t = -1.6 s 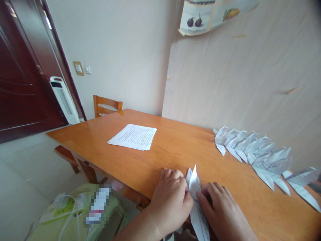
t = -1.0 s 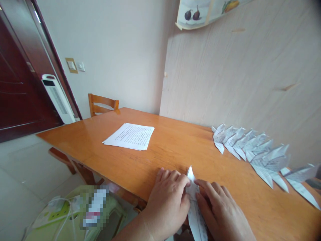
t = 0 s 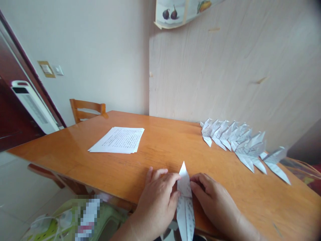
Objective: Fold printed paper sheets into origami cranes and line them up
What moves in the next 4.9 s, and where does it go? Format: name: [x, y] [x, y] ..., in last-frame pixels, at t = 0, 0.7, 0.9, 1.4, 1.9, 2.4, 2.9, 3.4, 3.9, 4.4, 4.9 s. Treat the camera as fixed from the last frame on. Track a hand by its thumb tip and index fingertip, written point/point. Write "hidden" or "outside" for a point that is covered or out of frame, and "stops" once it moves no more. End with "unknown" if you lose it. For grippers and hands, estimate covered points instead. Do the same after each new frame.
partly folded paper crane: [185, 197] [186, 201] [186, 201] [186, 202] [185, 200] [186, 200] [194, 191] stops
left hand: [176, 193]/[183, 180] [172, 198]/[180, 182] [172, 199]/[180, 183] [173, 197]/[179, 190] [174, 197]/[181, 191] [181, 198]/[180, 192] [188, 204]/[194, 205] [187, 206]/[197, 206] [184, 205]/[195, 208] stops
right hand: [193, 182]/[190, 187] [184, 183]/[189, 189] [185, 183]/[190, 190] [185, 183]/[191, 192] [186, 184]/[194, 194] [189, 176]/[192, 181] [198, 180]/[199, 179] [205, 178]/[208, 188] [207, 182]/[209, 191] [207, 184]/[207, 190] [208, 186]/[206, 191]

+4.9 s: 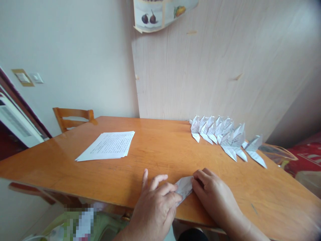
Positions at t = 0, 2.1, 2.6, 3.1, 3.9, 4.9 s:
partly folded paper crane: [183, 189] [186, 204] outside outside outside outside
left hand: [173, 203]/[184, 204] [169, 235]/[188, 225] outside outside outside outside

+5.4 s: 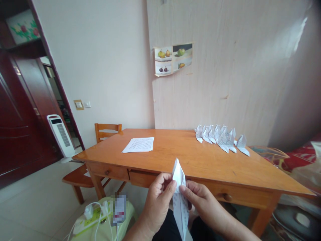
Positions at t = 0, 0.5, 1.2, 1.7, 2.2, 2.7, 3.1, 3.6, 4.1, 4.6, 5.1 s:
left hand: [176, 182]/[177, 183] [175, 181]/[176, 186] [179, 187]/[179, 184] [177, 185]/[173, 180] [176, 184]/[170, 174] [178, 187]/[172, 177] [176, 188]/[174, 178] [174, 186]/[174, 180] [174, 178]/[175, 181] [177, 185]/[174, 194] [178, 185]/[179, 191]
right hand: [181, 186]/[183, 201] [182, 185]/[184, 187] [183, 182]/[187, 189] [182, 183]/[187, 190] [177, 192]/[176, 196] [177, 197]/[176, 200] [178, 199]/[180, 203] [176, 202]/[175, 204] [178, 199]/[175, 199] [178, 197]/[176, 198] [183, 190]/[186, 201]

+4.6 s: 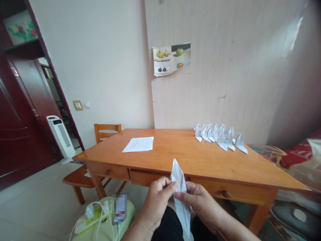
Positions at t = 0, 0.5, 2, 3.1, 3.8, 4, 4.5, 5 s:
partly folded paper crane: [180, 196] [181, 196] [181, 192] [184, 195] [187, 195] [187, 195] [187, 197] [181, 197]
left hand: [177, 183]/[174, 192] [178, 182]/[179, 189] [182, 186]/[185, 191] [185, 190]/[187, 198] [189, 191]/[192, 200] [189, 192]/[191, 202] [188, 193]/[188, 204] [182, 188]/[183, 193]
right hand: [177, 194]/[176, 196] [182, 188]/[185, 198] [185, 183]/[188, 192] [191, 178]/[190, 189] [185, 187]/[180, 186] [185, 187]/[181, 186] [189, 179]/[184, 186] [185, 187]/[188, 193]

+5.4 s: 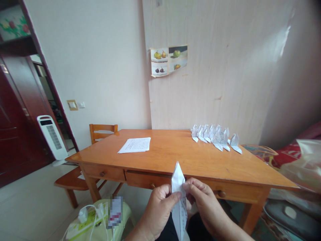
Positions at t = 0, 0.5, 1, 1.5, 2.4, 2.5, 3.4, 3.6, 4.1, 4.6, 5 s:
partly folded paper crane: [179, 199] [179, 198] [182, 192] [177, 182] [173, 198] [173, 198] [175, 181] [176, 181] [178, 180] [178, 180] [180, 183]
left hand: [182, 192]/[186, 195] [183, 192]/[188, 196] [175, 189]/[176, 181] [180, 193]/[181, 184] [172, 185]/[173, 187] [172, 186]/[173, 188] [175, 189]/[177, 189] [175, 190]/[178, 188] [181, 192]/[182, 183] [179, 189]/[180, 185] [179, 187]/[180, 182]
right hand: [185, 184]/[188, 195] [184, 181]/[184, 191] [185, 178]/[190, 189] [181, 180]/[177, 188] [184, 201]/[171, 191] [184, 200]/[171, 192] [179, 189]/[178, 196] [180, 188]/[178, 194] [182, 188]/[183, 194] [184, 186]/[181, 183] [183, 186]/[184, 189]

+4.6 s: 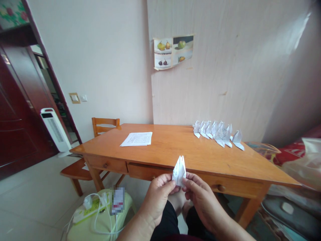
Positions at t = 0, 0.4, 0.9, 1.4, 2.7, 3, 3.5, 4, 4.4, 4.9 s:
partly folded paper crane: [179, 173] [181, 176] [185, 158] [184, 154] [185, 152] stops
left hand: [180, 181]/[181, 178] [180, 180]/[181, 175] [182, 169]/[182, 163] [178, 160]/[179, 153] [182, 158]/[182, 153] [182, 158]/[184, 156] [180, 158]/[183, 158] [181, 159]/[183, 159] [183, 156]/[182, 158] [181, 157]/[180, 158]
right hand: [185, 178]/[182, 176] [184, 179]/[185, 181] [187, 158]/[186, 160] [186, 154]/[184, 155] [187, 152]/[187, 152] [186, 156]/[188, 157] [192, 161]/[189, 163] [192, 162]/[190, 164] [191, 158]/[192, 162] [190, 157]/[193, 161]

